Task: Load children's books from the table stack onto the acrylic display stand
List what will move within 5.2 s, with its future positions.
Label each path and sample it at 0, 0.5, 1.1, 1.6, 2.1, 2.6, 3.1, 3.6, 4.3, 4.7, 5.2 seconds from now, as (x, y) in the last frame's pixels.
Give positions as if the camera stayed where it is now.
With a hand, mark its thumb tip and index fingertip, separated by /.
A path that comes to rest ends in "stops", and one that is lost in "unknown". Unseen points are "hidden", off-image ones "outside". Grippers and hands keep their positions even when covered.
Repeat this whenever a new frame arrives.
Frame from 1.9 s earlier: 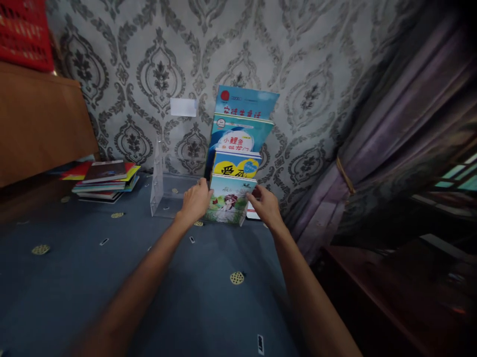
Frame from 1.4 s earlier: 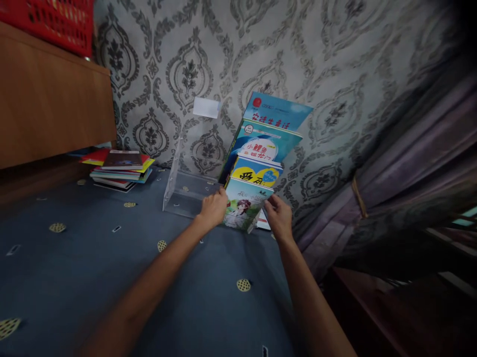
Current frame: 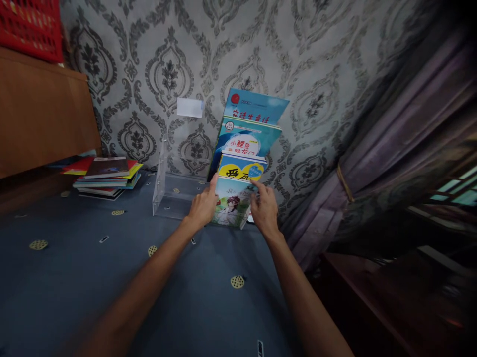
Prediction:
left hand: (216, 197)/(216, 174) (216, 195)/(214, 174) (215, 194)/(215, 188) (214, 194)/(215, 189) (214, 192)/(213, 184) (214, 193)/(215, 182) (215, 195)/(217, 182) (211, 179)/(209, 179) (121, 173)/(118, 167) (113, 180)/(115, 171) (118, 186)/(118, 177)
right hand: (254, 195)/(250, 182) (255, 194)/(251, 182) (256, 193)/(250, 182) (257, 193)/(250, 182) (259, 192)/(254, 181) (266, 190)/(260, 183) (270, 187)/(263, 182) (269, 184)/(262, 176) (167, 264)/(162, 264) stops

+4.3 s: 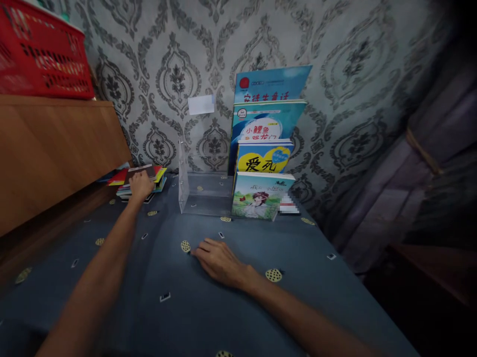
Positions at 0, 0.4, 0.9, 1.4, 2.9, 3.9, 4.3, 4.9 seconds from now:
dark blue book with gold title and brown back: (140, 174) (141, 173) (139, 179) (138, 199) (177, 248) (240, 282) (256, 283) (258, 285)
left hand: (150, 180)/(147, 175) (145, 187)/(145, 179) (149, 192)/(148, 183) (157, 210)/(157, 205) (167, 230)/(165, 222) (211, 252)/(212, 252) (225, 254)/(224, 253) (223, 255)/(222, 250)
right hand: (198, 258)/(194, 259) (199, 256)/(195, 258) (200, 256)/(195, 258) (199, 256)/(193, 257) (203, 245)/(194, 243) (217, 274)/(214, 254) (235, 273)/(227, 250) (265, 271)/(258, 246)

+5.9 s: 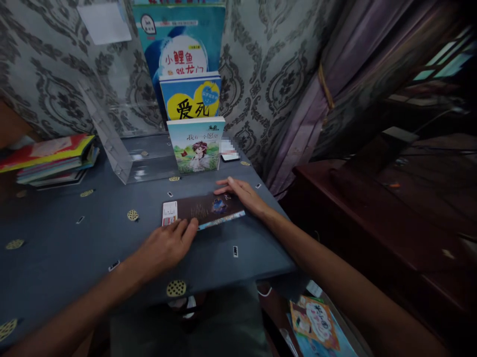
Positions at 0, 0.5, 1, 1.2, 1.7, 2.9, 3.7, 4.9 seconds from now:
dark blue book with gold title and brown back: (203, 210) (195, 186) (195, 206) (200, 213) stops
left hand: (182, 236)/(196, 223) (170, 191)/(174, 199) (177, 199)/(173, 207) (181, 209)/(172, 220) (179, 201)/(181, 197) (179, 202)/(181, 199) (208, 229)/(226, 228) (222, 225)/(222, 211)
right hand: (226, 175)/(215, 184) (229, 181)/(222, 176) (221, 189)/(219, 196) (215, 194)/(218, 198) (218, 190)/(213, 186) (214, 183)/(207, 176) (216, 179)/(207, 174) (218, 173)/(209, 173)

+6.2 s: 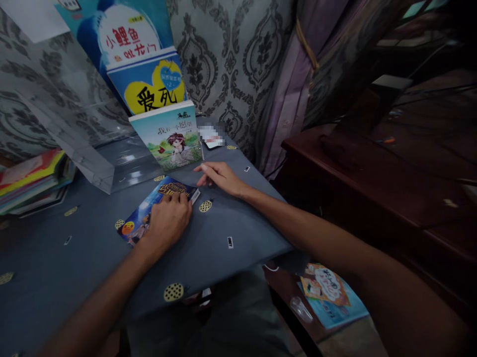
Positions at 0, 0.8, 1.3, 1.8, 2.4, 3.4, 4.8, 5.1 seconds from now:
left hand: (189, 200)/(183, 202) (190, 202)/(184, 204) (169, 228)/(173, 207) (169, 259)/(173, 213) (167, 246)/(172, 223) (163, 247)/(172, 222) (158, 230)/(162, 212) (157, 228)/(162, 211)
right hand: (198, 164)/(192, 174) (193, 177)/(192, 188) (189, 184)/(194, 195) (175, 176)/(175, 182) (171, 214)/(162, 214) (164, 221)/(169, 235) (166, 212)/(161, 203) (160, 204)/(162, 189)

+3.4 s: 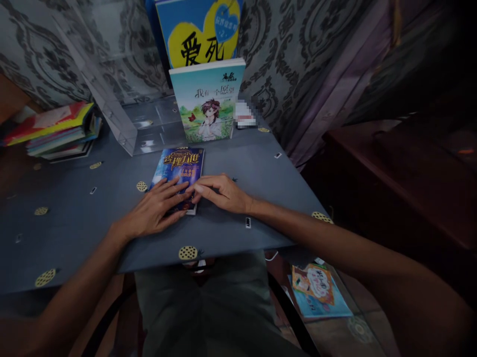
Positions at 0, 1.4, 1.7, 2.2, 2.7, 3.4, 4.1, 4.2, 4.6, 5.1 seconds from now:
dark blue book with gold title and brown back: (177, 179) (178, 181) (178, 183) (178, 184) (173, 184) (179, 185) (181, 179) (182, 173) (188, 152) (185, 150)
left hand: (183, 213)/(194, 192) (178, 197)/(184, 181) (177, 195)/(184, 180) (173, 180)/(172, 165) (153, 165)/(148, 157) (166, 172)/(169, 164) (167, 164)/(169, 157) (166, 158)/(167, 150) (177, 150)/(175, 142) (182, 157)/(182, 149)
right hand: (193, 187)/(193, 203) (189, 181)/(184, 172) (183, 173)/(186, 159) (184, 194)/(191, 166) (183, 208)/(186, 170) (193, 183)/(197, 158) (196, 163)/(196, 156) (199, 158)/(197, 150) (213, 147)/(209, 128) (198, 132)/(195, 76)

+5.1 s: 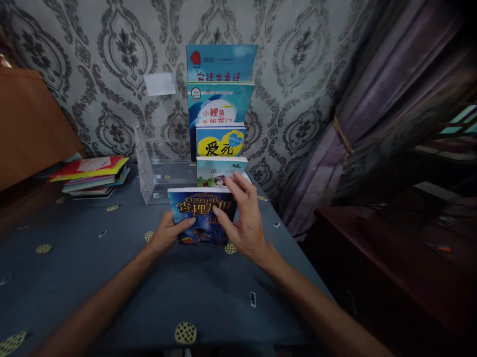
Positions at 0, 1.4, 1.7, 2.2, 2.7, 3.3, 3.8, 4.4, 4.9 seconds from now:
dark blue book with gold title and brown back: (203, 216) (206, 205) (207, 202) (218, 189) (222, 171) (222, 171) (223, 172) (220, 174) (216, 178)
left hand: (197, 219)/(197, 210) (196, 219)/(197, 214) (197, 214)/(197, 211) (207, 201)/(205, 198) (207, 184)/(206, 182) (206, 181)/(205, 180) (205, 181)/(203, 177) (203, 182)/(200, 172) (201, 186)/(195, 178)
right hand: (216, 207)/(221, 178) (225, 217)/(223, 212) (227, 214)/(225, 208) (234, 199)/(232, 191) (237, 182)/(235, 176) (234, 179)/(234, 175) (235, 180)/(235, 174) (234, 183)/(233, 175) (232, 190)/(231, 179)

